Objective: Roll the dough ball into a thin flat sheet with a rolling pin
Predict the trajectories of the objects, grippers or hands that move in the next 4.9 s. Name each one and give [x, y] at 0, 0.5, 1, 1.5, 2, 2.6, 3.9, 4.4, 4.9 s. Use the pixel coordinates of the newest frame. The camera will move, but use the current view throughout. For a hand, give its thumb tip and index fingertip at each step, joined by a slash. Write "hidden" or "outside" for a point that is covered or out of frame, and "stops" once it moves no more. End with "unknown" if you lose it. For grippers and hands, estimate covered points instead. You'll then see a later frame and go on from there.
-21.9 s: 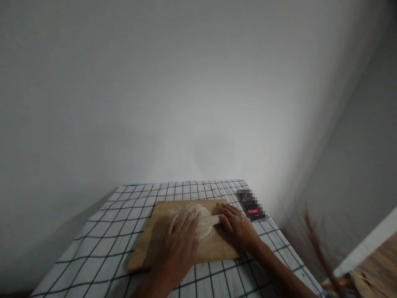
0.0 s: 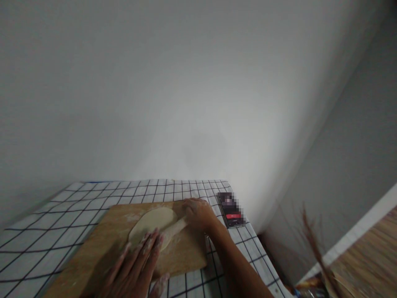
wooden rolling pin: [167, 233] [170, 216] [172, 214] [176, 233] [172, 228] [173, 213] [172, 226] [175, 210] [173, 211]
right hand: [188, 208]/[183, 210] [187, 204]/[189, 208] [197, 201]/[193, 192] [196, 210]/[187, 204] [191, 204]/[188, 207] [196, 203]/[190, 202] [188, 209]/[184, 208] [190, 205]/[188, 206] [193, 203]/[190, 204]

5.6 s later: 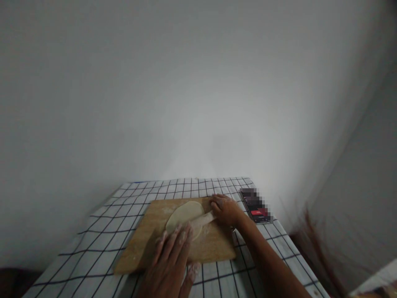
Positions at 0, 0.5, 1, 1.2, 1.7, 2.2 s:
wooden rolling pin: [197, 223] [196, 211] [199, 204] [196, 206] [193, 224] [196, 226]
left hand: [193, 266]/[194, 236] [187, 205]/[193, 196] [197, 191]/[203, 188] [191, 198]/[198, 194] [175, 246]/[188, 226] [176, 247]/[189, 226]
right hand: [213, 203]/[210, 204] [210, 203]/[210, 206] [213, 202]/[212, 204] [210, 207]/[208, 208] [207, 211]/[203, 211] [208, 208]/[206, 209]

